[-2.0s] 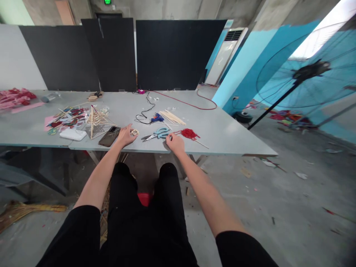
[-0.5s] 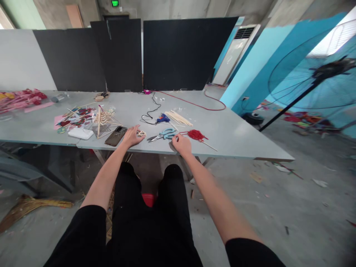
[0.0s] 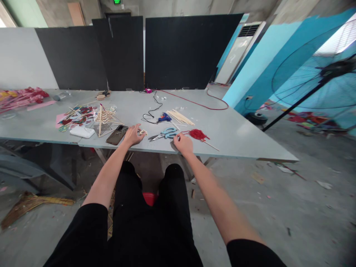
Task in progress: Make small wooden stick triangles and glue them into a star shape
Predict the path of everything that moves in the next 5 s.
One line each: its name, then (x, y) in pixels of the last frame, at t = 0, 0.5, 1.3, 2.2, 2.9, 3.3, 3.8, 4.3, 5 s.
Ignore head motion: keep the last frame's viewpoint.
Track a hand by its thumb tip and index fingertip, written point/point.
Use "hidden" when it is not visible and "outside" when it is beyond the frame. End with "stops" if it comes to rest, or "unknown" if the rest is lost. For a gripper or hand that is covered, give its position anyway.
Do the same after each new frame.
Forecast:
left hand: (145, 133)/(142, 125) (145, 133)/(141, 125) (144, 132)/(142, 125) (144, 132)/(141, 126) (143, 132)/(141, 126) (139, 130)/(139, 126) (107, 126)/(107, 124) (108, 124)/(107, 125) (109, 120)/(106, 122)

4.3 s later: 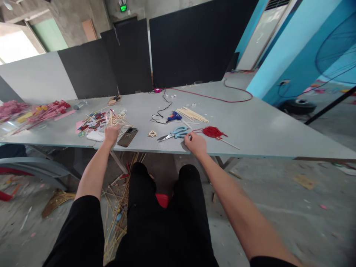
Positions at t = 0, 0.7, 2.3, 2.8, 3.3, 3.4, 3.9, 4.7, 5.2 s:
black smartphone: (128, 136) (128, 136) (128, 136) (128, 136) (131, 133) (134, 135) (131, 131) (138, 134) (133, 132)
left hand: (119, 128)/(119, 128) (119, 124)/(117, 125) (116, 126)/(114, 123) (123, 122)/(123, 119) (134, 139)/(129, 131) (132, 140)/(130, 132) (134, 126)/(137, 127) (140, 138)/(145, 129) (137, 128)/(140, 129)

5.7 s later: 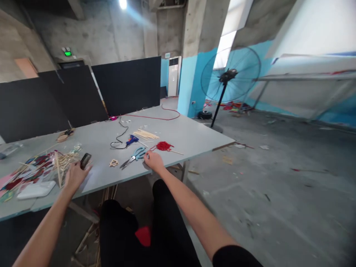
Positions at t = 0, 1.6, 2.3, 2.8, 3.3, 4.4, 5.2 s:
black smartphone: (83, 163) (89, 172) stops
small wooden stick triangle: hidden hidden hidden hidden hidden (118, 162) (126, 146)

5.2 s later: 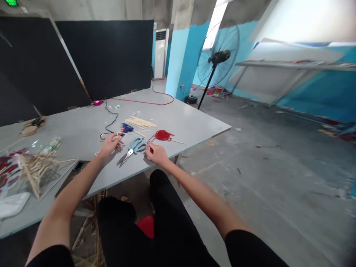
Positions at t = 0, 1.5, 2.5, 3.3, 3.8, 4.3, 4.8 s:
long wooden stick: (175, 141) (178, 121) (120, 135) (127, 123) (119, 138) stops
small wooden stick triangle: (118, 139) (118, 143) (109, 140) (112, 140) (109, 140) stops
left hand: (122, 137)/(121, 137) (120, 141)/(121, 140) (107, 135)/(111, 138) (115, 137)/(114, 140) (113, 137)/(115, 139) stops
right hand: (147, 150)/(145, 150) (177, 112)/(179, 110) (125, 137)/(126, 139) (129, 132)/(129, 133) (127, 140)/(128, 142) (129, 137)/(128, 138) (129, 138)/(128, 138)

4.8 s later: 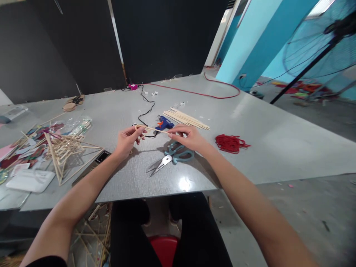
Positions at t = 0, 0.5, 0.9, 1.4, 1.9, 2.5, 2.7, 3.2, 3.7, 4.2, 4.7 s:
long wooden stick: (156, 130) (158, 128) (166, 134) (175, 122) (172, 118) stops
small wooden stick triangle: (139, 131) (146, 134) (157, 149) (159, 143) (159, 142) (159, 142) (159, 142) (159, 142) (159, 141) (162, 140) (162, 140)
left hand: (144, 127)/(146, 131) (149, 137)/(147, 136) (156, 155)/(157, 150) (159, 153)/(160, 133) (168, 147)/(167, 152) (168, 146)/(168, 154) (169, 147)/(167, 154) (167, 146)/(167, 152) (167, 146)/(167, 151) (161, 143)/(164, 145) (163, 144)/(165, 149)
right hand: (168, 135)/(165, 135) (171, 128)/(172, 132) (160, 147)/(165, 155) (164, 138)/(168, 145) (163, 138)/(166, 145) (163, 140)/(163, 145) (163, 139)/(163, 145) (163, 140)/(162, 144) (163, 141)/(164, 145) (166, 136)/(169, 143) (167, 135)/(165, 140)

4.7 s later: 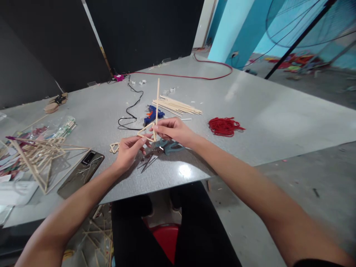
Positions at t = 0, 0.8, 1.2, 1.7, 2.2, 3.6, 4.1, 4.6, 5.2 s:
long wooden stick: (157, 108) (156, 115) (155, 111) (159, 105) (162, 98) (150, 106) (167, 94) (173, 96) (154, 115)
small wooden stick triangle: (147, 133) (148, 133) (150, 134) (151, 134) (153, 136) (150, 136) (149, 131) (148, 130) (151, 142)
left hand: (148, 138)/(152, 143) (147, 137)/(152, 143) (150, 141)/(151, 137) (153, 145)/(155, 141) (154, 147)/(156, 142) (149, 136)/(152, 138) (146, 133)/(146, 132) (145, 132)/(145, 132) (154, 140)/(153, 141)
right hand: (152, 127)/(152, 133) (150, 127)/(158, 137) (149, 130)/(153, 138) (151, 130)/(150, 136) (152, 130)/(149, 135) (149, 132)/(149, 133) (153, 121)/(152, 123) (159, 115)/(160, 106) (149, 137)/(150, 128)

